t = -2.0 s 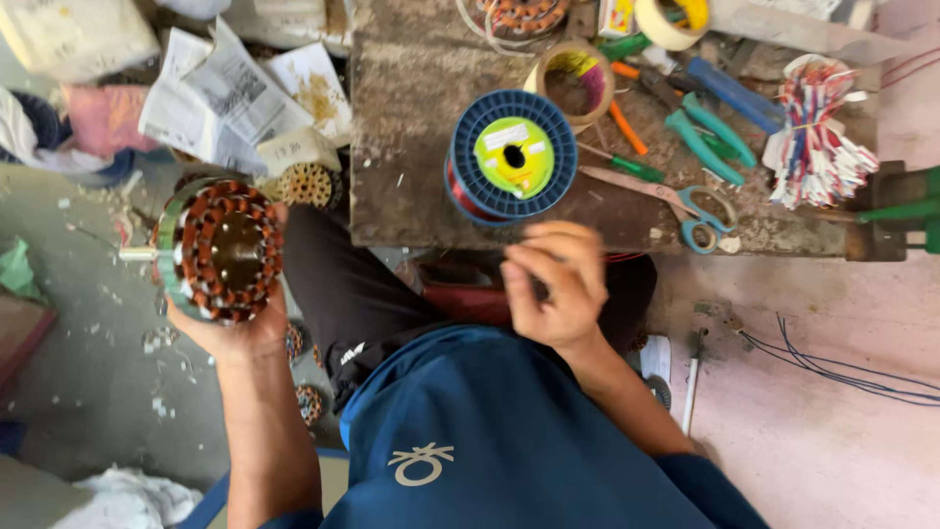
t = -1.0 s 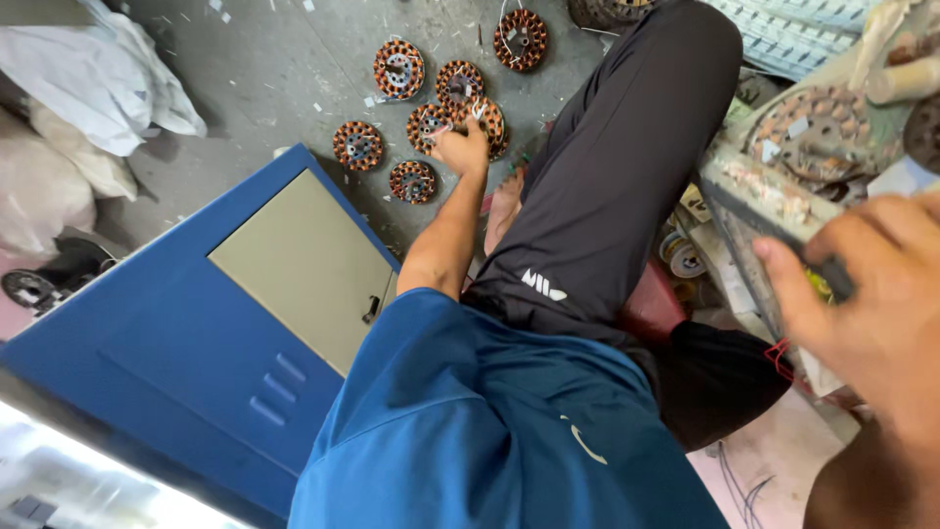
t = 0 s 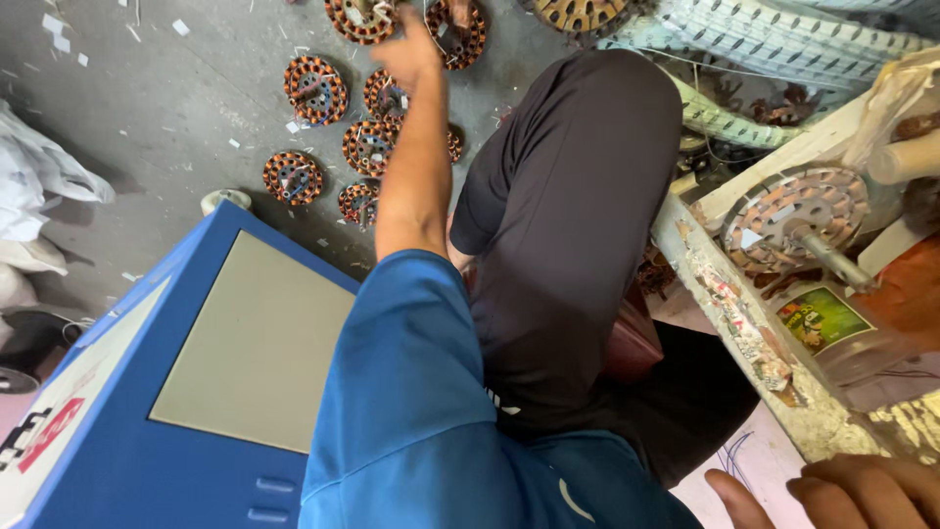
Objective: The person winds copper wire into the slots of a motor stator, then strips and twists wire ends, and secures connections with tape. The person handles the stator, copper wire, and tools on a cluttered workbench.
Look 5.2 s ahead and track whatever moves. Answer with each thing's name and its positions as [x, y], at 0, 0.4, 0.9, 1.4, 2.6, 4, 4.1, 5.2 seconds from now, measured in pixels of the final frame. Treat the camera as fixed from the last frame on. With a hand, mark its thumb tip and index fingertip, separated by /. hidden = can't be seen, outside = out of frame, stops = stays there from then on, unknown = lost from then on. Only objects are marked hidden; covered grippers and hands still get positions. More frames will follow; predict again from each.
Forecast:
copper-wound stator with red and white leads: [457, 32] [465, 74] [461, 179] hidden outside hidden hidden hidden
left hand: outside/[383, 26] [463, 62]/[466, 90] [438, 177]/[435, 215] unknown
right hand: [734, 488]/[801, 483] [733, 443]/[806, 445] [802, 277]/[857, 253] unknown

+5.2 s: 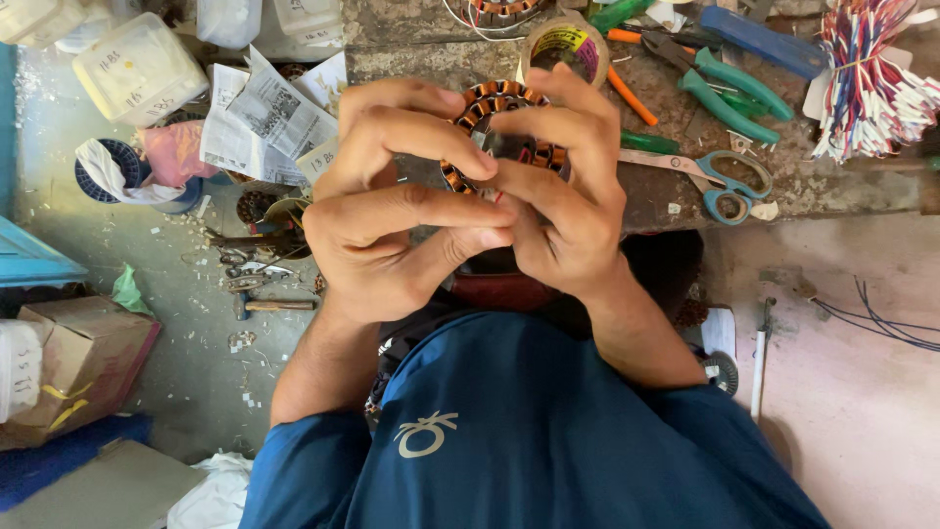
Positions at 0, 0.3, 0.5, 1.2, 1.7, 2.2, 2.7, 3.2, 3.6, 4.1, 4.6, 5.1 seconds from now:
left hand: [516, 247]/[508, 209] [490, 241]/[478, 200] [490, 242]/[481, 201] [470, 200]/[454, 160] [370, 84]/[338, 50] [491, 169]/[489, 152] [470, 163]/[499, 144] [474, 168]/[502, 149] [479, 177]/[503, 156] [486, 184]/[500, 161] [479, 179]/[499, 148] [475, 181]/[478, 157]
right hand: [485, 182]/[483, 168] [509, 184]/[513, 151] [490, 207]/[497, 165] [509, 206]/[522, 157] [499, 209]/[523, 154] [482, 217]/[570, 111] [521, 175]/[529, 144] [526, 170]/[527, 162] [522, 172]/[529, 158] [515, 178]/[522, 159] [524, 175]/[531, 163] [511, 179]/[514, 169]

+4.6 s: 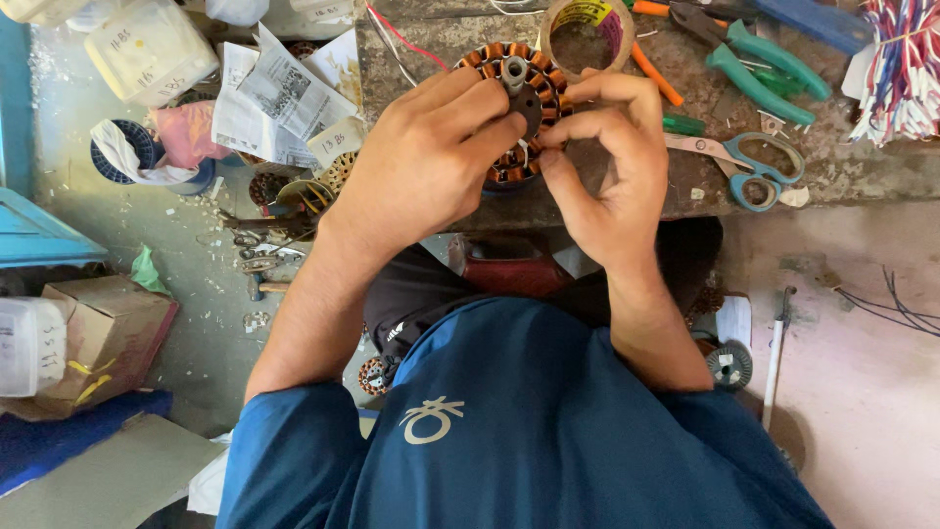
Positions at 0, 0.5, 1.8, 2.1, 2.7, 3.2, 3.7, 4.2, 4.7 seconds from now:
left hand: [493, 158]/[514, 125] [488, 160]/[492, 134] [503, 160]/[493, 150] [486, 165]/[488, 148] [493, 166]/[490, 151] [482, 170]/[491, 153] [495, 160]/[509, 137] [429, 144]/[458, 127] [444, 161]/[454, 144]
right hand: [540, 155]/[547, 142] [525, 159]/[530, 147] [520, 146]/[555, 131] [518, 147]/[554, 134] [532, 152]/[560, 131] [534, 159]/[547, 147] [534, 157]/[540, 145] [509, 176]/[520, 163] [510, 181]/[518, 164]

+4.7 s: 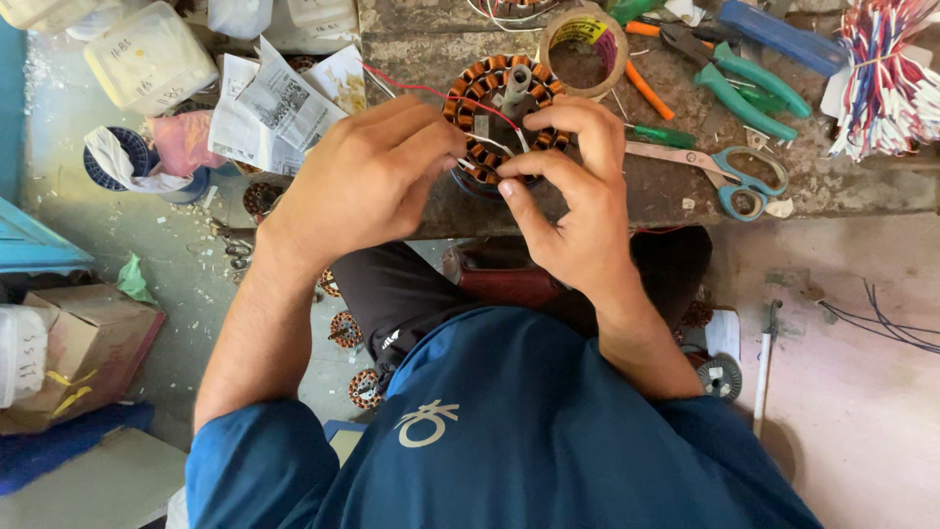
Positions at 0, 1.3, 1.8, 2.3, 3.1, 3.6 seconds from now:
copper-wound stator with red and white leads: [508, 121] [504, 120] [505, 123] [493, 123] [527, 105] [533, 109]
left hand: [441, 168]/[450, 151] [478, 177]/[484, 161] [482, 175]/[494, 157] [506, 147]/[454, 116] [604, 192]/[593, 173] [597, 212]/[630, 175]
right hand: [504, 188]/[511, 172] [502, 181]/[509, 168] [523, 171]/[535, 160] [511, 131]/[532, 86] [590, 201]/[623, 185] [636, 190]/[651, 185]

